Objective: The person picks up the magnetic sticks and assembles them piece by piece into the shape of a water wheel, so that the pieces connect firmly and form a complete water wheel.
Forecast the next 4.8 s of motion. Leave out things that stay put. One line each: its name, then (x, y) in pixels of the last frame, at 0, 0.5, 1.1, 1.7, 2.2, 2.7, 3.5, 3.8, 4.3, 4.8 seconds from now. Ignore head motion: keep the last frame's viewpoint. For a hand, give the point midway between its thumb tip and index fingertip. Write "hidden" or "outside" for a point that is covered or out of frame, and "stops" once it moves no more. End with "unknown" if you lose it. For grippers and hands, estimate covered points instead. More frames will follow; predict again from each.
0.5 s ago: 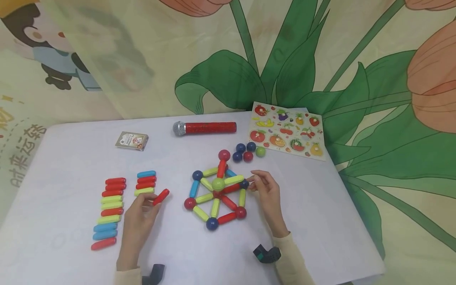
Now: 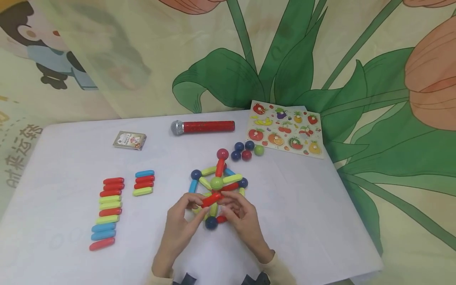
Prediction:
lime green magnetic stick: (232, 179) (232, 179) (232, 179) (232, 179) (232, 179) (232, 179) (232, 179) (232, 179) (230, 168) (224, 166)
red magnetic stick: (212, 199) (250, 177) (245, 179) (245, 179) (245, 179) (245, 179) (245, 179) (245, 179) hidden hidden
lime green magnetic stick: (142, 191) (142, 191) (142, 191) (142, 191) (142, 191) (142, 191) (145, 192) (153, 192) (198, 207) (217, 207)
red magnetic ball: (247, 155) (247, 155) (247, 155) (250, 162) (247, 172) (247, 173) (247, 173) (247, 173) (241, 158) (228, 153)
left hand: (204, 207) (196, 202) (188, 201) (189, 202) (189, 202) (184, 200) (138, 194) (148, 194) (192, 208) (211, 209)
right hand: (222, 201) (248, 178) (254, 168) (247, 162) (242, 173) (247, 178) (254, 194) (245, 201) (245, 198) (224, 204)

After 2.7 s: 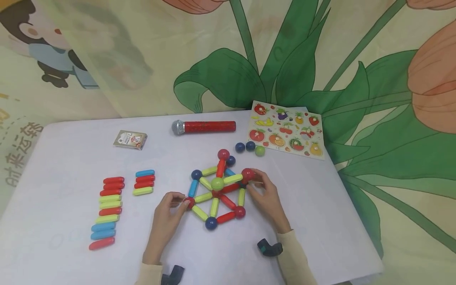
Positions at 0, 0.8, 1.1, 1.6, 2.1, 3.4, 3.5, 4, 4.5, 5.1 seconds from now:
lime green magnetic stick: (233, 179) (233, 179) (233, 179) (231, 168) (225, 166) stops
lime green magnetic stick: (143, 191) (145, 192) (153, 192) (198, 208) (217, 208) (234, 177) stops
red magnetic stick: (144, 184) (144, 184) (144, 184) (144, 184) (144, 184) (147, 185) (147, 186) (154, 185) (228, 205) (249, 180)
red magnetic ball: (248, 174) (247, 174) (247, 174) (242, 158) (229, 153) stops
left hand: (184, 200) (138, 194) (148, 193) (192, 209) (211, 210) (145, 191) (142, 190) (146, 187) (220, 207) (206, 200)
right hand: (247, 179) (254, 194) (245, 202) (246, 199) (224, 205) (249, 176) (251, 179) (257, 184) (227, 202) (244, 176)

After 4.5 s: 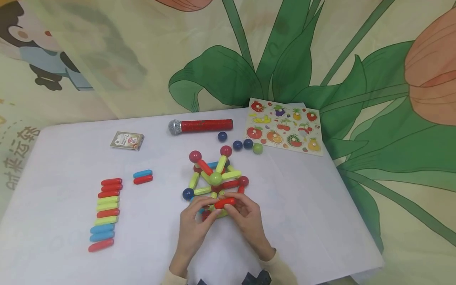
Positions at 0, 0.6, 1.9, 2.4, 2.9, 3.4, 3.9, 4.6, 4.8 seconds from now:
red magnetic stick: (225, 203) (247, 178) (244, 179) (244, 179) (244, 179) (244, 179) hidden hidden hidden
red magnetic stick: (143, 180) (143, 180) (143, 180) (143, 180) (143, 180) (168, 179) (191, 185) (199, 183) (198, 184)
lime green magnetic ball: (257, 148) (257, 148) (256, 153) (246, 171) stops
left hand: (217, 206) (203, 199) (201, 197) (151, 185) (138, 181) (163, 184) (186, 188) (193, 186) (182, 182)
right hand: (225, 201) (242, 174) (253, 152) (244, 169) (258, 177) (239, 208) (234, 211) stops

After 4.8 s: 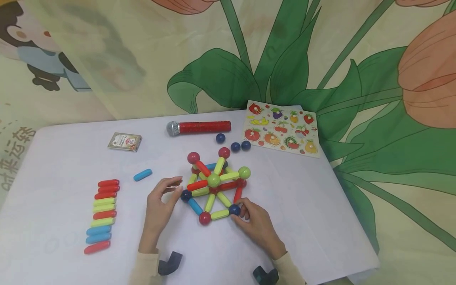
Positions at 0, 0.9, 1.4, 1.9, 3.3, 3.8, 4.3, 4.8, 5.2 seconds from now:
blue magnetic stick: (142, 174) (146, 175) (183, 189) (183, 192) (184, 192) hidden hidden hidden hidden
dark blue magnetic ball: (246, 146) (246, 146) (246, 146) (246, 146) (198, 180) (181, 190) stops
left hand: (180, 183) (146, 175) (183, 191) (184, 194) (185, 195) (184, 197) (184, 197) (126, 220) (96, 254)
right hand: (232, 213) (232, 213) (232, 212) (232, 212) (200, 179) (179, 193) (211, 203) (232, 210) (231, 210)

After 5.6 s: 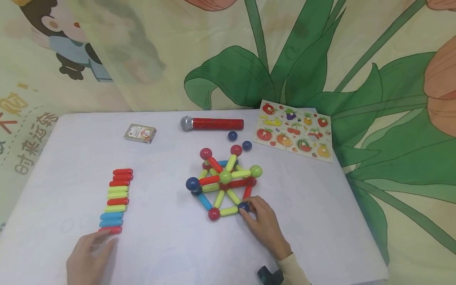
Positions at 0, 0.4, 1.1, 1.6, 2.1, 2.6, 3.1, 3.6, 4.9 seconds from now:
lime green magnetic stick: (241, 173) (241, 173) (241, 173) (241, 173) (241, 173) (241, 173) (241, 173) (241, 173) (232, 164)
red magnetic ball: (237, 150) (237, 150) (237, 150) (237, 150) (237, 150) (237, 150) (237, 150) (237, 150) (208, 157)
lime green magnetic ball: (256, 171) (256, 171) (256, 171) (256, 171) (256, 171) (256, 171) (256, 171) (256, 171) (235, 150)
dark blue magnetic ball: (192, 184) (192, 184) (192, 184) (192, 184) (192, 184) (192, 184) (192, 184) (191, 182) (221, 212)
red magnetic stick: (110, 230) (112, 231) (126, 217) (190, 165) (198, 167) (198, 167) (198, 167) (198, 167) (208, 199)
left hand: (109, 238) (105, 238) (124, 219) (185, 167) (194, 167) (186, 170) (194, 182) (189, 181) (191, 175)

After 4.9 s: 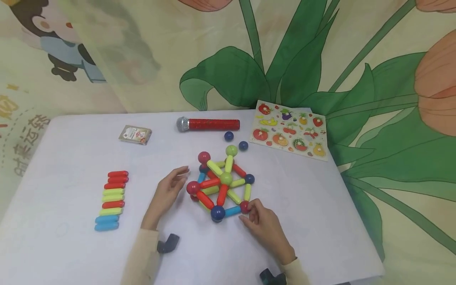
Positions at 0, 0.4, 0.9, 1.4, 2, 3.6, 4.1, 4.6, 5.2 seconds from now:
magnetic stick-and-ball wheel: (224, 184) (222, 186) (214, 189) (216, 186) (218, 186) (215, 182) stops
lime green magnetic stick: (229, 164) (210, 172) (199, 182) (204, 186) (204, 186) (210, 187) stops
lime green magnetic stick: (229, 164) (223, 164) (207, 168) (204, 171) (204, 171) (201, 175) stops
red magnetic stick: (210, 184) (210, 188) (224, 197) (233, 186) (234, 186) (233, 172) stops
red magnetic ball: (204, 158) (197, 164) (182, 181) (187, 194) (188, 196) (201, 204) stops
lime green magnetic ball: (232, 150) (223, 151) (200, 156) (190, 164) (190, 165) (184, 177) stops
dark blue magnetic ball: (218, 213) (225, 215) (233, 213) (247, 194) (248, 193) (248, 170) stops
red magnetic stick: (205, 199) (209, 206) (215, 213) (233, 204) (235, 203) (243, 185) stops
left hand: (187, 176) (197, 175) (184, 189) (187, 201) (190, 174) (187, 186) (133, 206) (96, 230) unknown
right hand: (244, 214) (246, 210) (237, 214) (239, 207) (225, 221) (230, 209) (237, 211) stops

